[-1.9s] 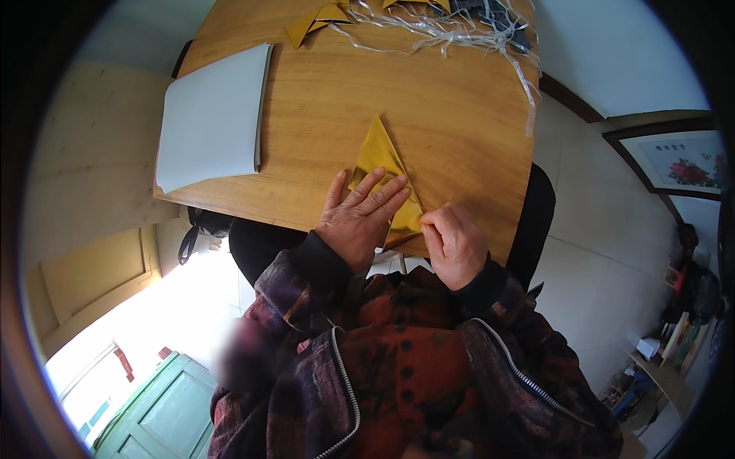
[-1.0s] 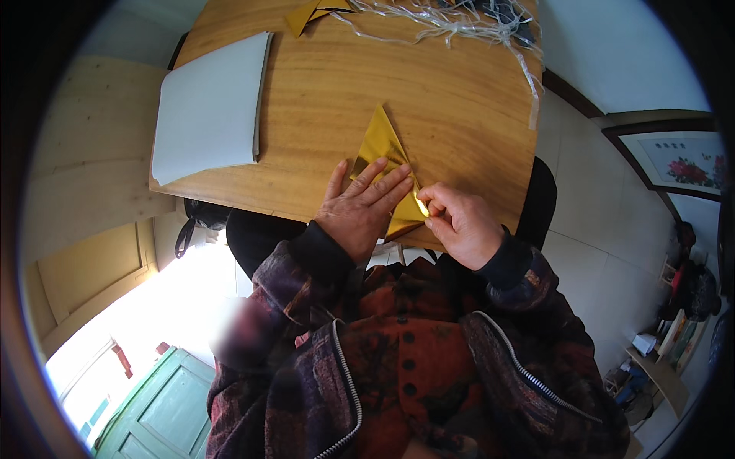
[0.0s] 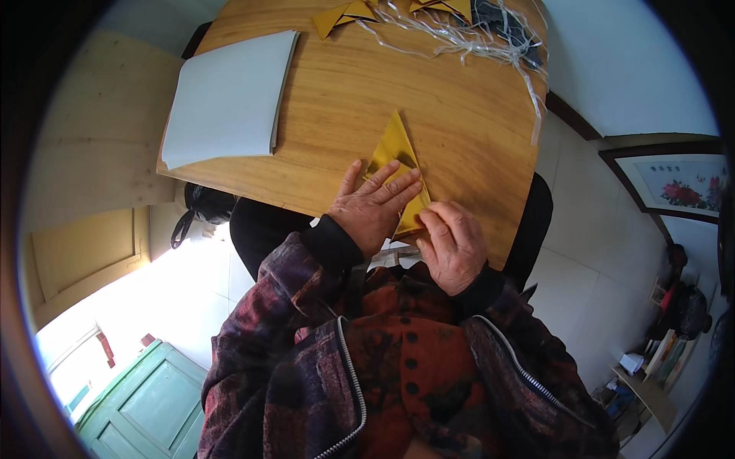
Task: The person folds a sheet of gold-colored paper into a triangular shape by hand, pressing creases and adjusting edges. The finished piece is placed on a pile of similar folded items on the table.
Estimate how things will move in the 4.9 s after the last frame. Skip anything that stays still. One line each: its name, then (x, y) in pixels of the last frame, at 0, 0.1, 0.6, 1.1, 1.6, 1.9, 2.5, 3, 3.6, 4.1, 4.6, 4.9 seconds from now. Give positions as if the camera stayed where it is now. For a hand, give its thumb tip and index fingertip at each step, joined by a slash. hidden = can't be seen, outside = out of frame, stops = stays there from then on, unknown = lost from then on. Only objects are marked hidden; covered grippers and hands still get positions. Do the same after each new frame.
folded gold foil paper: (397, 176) (397, 175) (397, 175) (395, 176) (396, 173) (395, 172) (396, 175) (396, 175) (396, 172) (396, 171) (400, 206) (403, 209)
left hand: (391, 214)/(415, 183) (392, 215)/(416, 183) (394, 224)/(416, 187) (391, 225)/(416, 186) (385, 205)/(410, 174) (382, 203)/(408, 175) (385, 206)/(412, 178) (388, 209)/(414, 179) (390, 208)/(414, 177) (389, 196)/(409, 172) (383, 233)/(406, 205) (380, 230)/(406, 210)
right hand: (419, 245)/(424, 208) (414, 261)/(410, 220) (413, 268)/(400, 224) (416, 248)/(400, 223) (427, 247)/(416, 222) (451, 233)/(450, 224) (431, 210)/(441, 213) (409, 250)/(414, 214) (403, 266)/(384, 227) (414, 235)/(418, 200) (433, 250)/(442, 229) (439, 245)/(447, 225)

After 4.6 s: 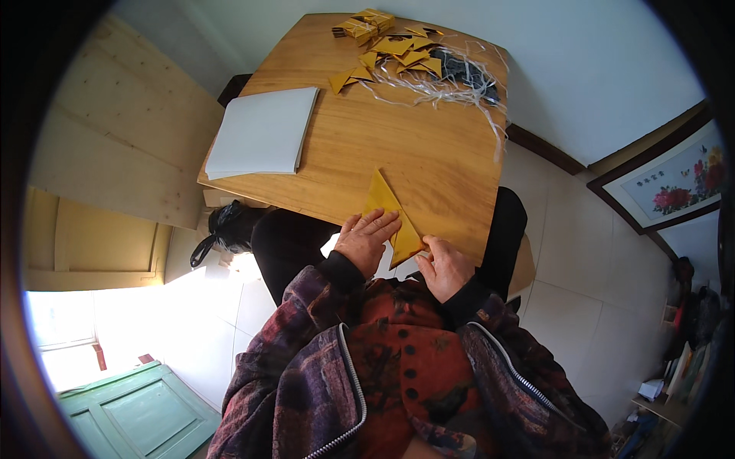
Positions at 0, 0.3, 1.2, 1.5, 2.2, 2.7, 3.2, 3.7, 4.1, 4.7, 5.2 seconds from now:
folded gold foil paper: (392, 221) (394, 224) (395, 220) (401, 226) (426, 220) (405, 223) (406, 214) (405, 215) (404, 211) (402, 201) (402, 204)
left hand: (379, 246)/(398, 223) (376, 243)/(397, 225) (373, 221)/(383, 209) (399, 191)/(402, 183) (396, 240)/(386, 237) (389, 197)/(394, 187) (401, 225)/(405, 186) (399, 236)/(405, 186) (396, 225)/(405, 185) (388, 226)/(406, 190) (384, 225)/(406, 190)
right hand: (420, 256)/(427, 238) (425, 252)/(431, 236) (417, 231)/(418, 223) (416, 239)/(410, 207) (420, 250)/(409, 227) (413, 220)/(410, 207) (424, 241)/(414, 216) (424, 254)/(412, 231) (426, 250)/(414, 234) (422, 212)/(423, 214) (420, 208)/(425, 208)

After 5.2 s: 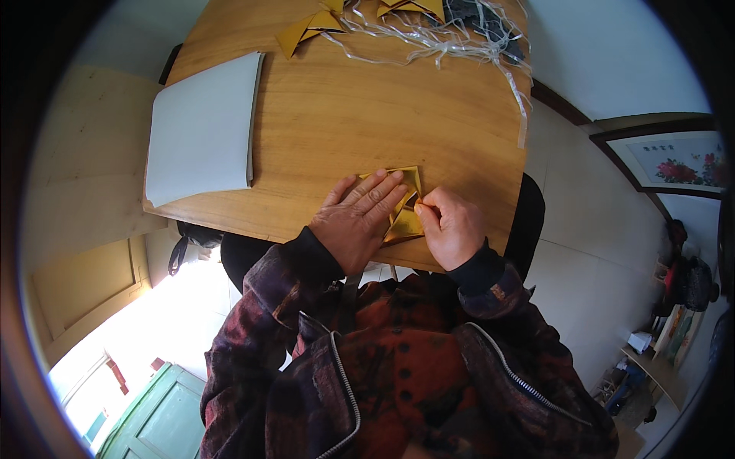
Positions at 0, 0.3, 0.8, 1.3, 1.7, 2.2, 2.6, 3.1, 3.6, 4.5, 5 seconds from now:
folded gold foil paper: (397, 204) (397, 203) (397, 203) (399, 200) (400, 196) (399, 196) (401, 195) (401, 196) (401, 197) (394, 194) (397, 224)
left hand: (376, 233)/(402, 186) (381, 229)/(404, 192) (384, 228)/(408, 202) (386, 227)/(409, 196) (381, 219)/(404, 191) (382, 215)/(407, 192) unknown
right hand: (421, 206)/(428, 207) (418, 207)/(431, 203) (418, 204)/(428, 204) (401, 271)/(395, 233) (437, 237)/(437, 219) (428, 220)/(427, 227) (429, 219)/(436, 219) (412, 269)/(410, 225) (415, 264)/(397, 232) (425, 256)/(429, 221) (429, 241)/(438, 235)

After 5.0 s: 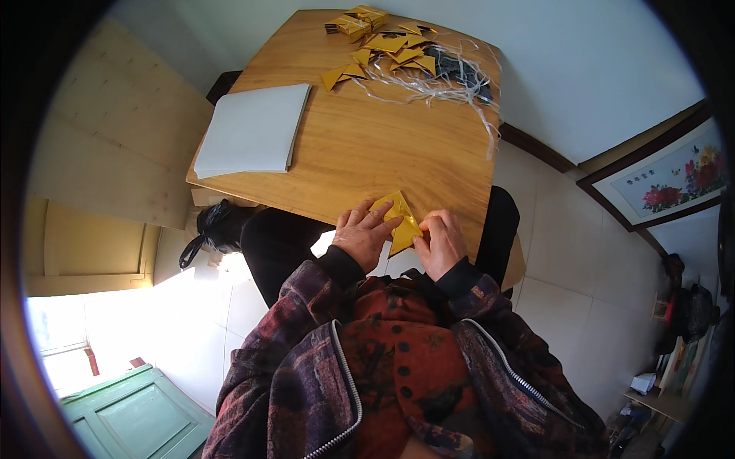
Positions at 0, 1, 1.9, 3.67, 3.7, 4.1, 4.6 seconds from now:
folded gold foil paper: (394, 221) (388, 249) (395, 256) (398, 254) (399, 254) (401, 253) (395, 244)
left hand: (382, 238)/(397, 220) (377, 249)/(365, 245) (378, 254)/(369, 253) (381, 243)/(375, 252) (379, 242)/(373, 251) (378, 236)/(371, 248) (371, 230)/(386, 218)
right hand: (419, 237)/(426, 229) (419, 255)/(424, 251) (423, 256)/(427, 251) (412, 247)/(420, 251) (412, 246)/(420, 250) (420, 240)/(429, 246) (418, 232)/(419, 228)

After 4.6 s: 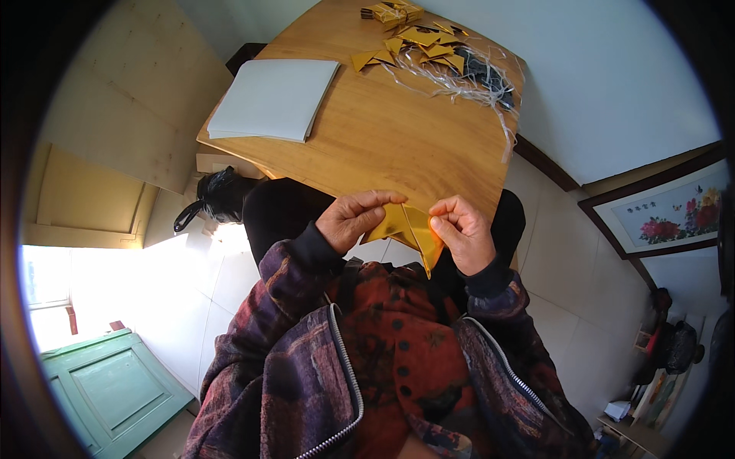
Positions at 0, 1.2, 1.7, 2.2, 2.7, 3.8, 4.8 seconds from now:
left hand: (386, 210)/(401, 200) (383, 207)/(396, 202) (390, 208)/(402, 210) (388, 206)/(400, 205) (392, 211)/(403, 194) (389, 208)/(400, 198) (390, 217)/(391, 187)
right hand: (431, 218)/(432, 215) (434, 212)/(431, 217) (426, 234)/(436, 235) (425, 206)/(432, 209) (434, 193)/(432, 195) (428, 211)/(432, 224) (423, 205)/(431, 220)

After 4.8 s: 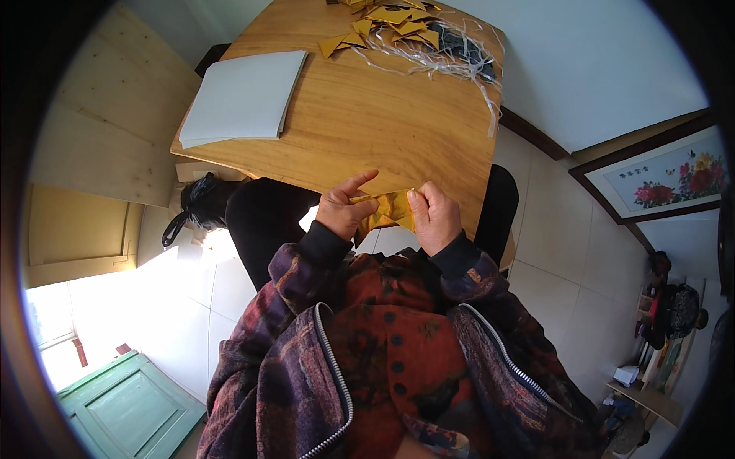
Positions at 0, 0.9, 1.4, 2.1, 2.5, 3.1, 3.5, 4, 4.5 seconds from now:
folded gold foil paper: (388, 210) (378, 206) (384, 213) (386, 214) (380, 210) (377, 209) (385, 218) (396, 195) (390, 182)
left hand: (376, 205)/(374, 174) (363, 200)/(359, 167) (371, 206)/(369, 171) (374, 205)/(370, 170) (367, 205)/(365, 171) (366, 206)/(364, 175) (378, 213)/(379, 177) (368, 195)/(379, 158) (367, 186)/(369, 182)
right hand: (409, 190)/(419, 204) (405, 219)/(413, 234) (408, 204)/(417, 221) (407, 194)/(415, 210) (400, 207)/(411, 223) (396, 222)/(409, 235) (392, 196)/(406, 209) (416, 180)/(409, 191) (424, 193)/(408, 195)

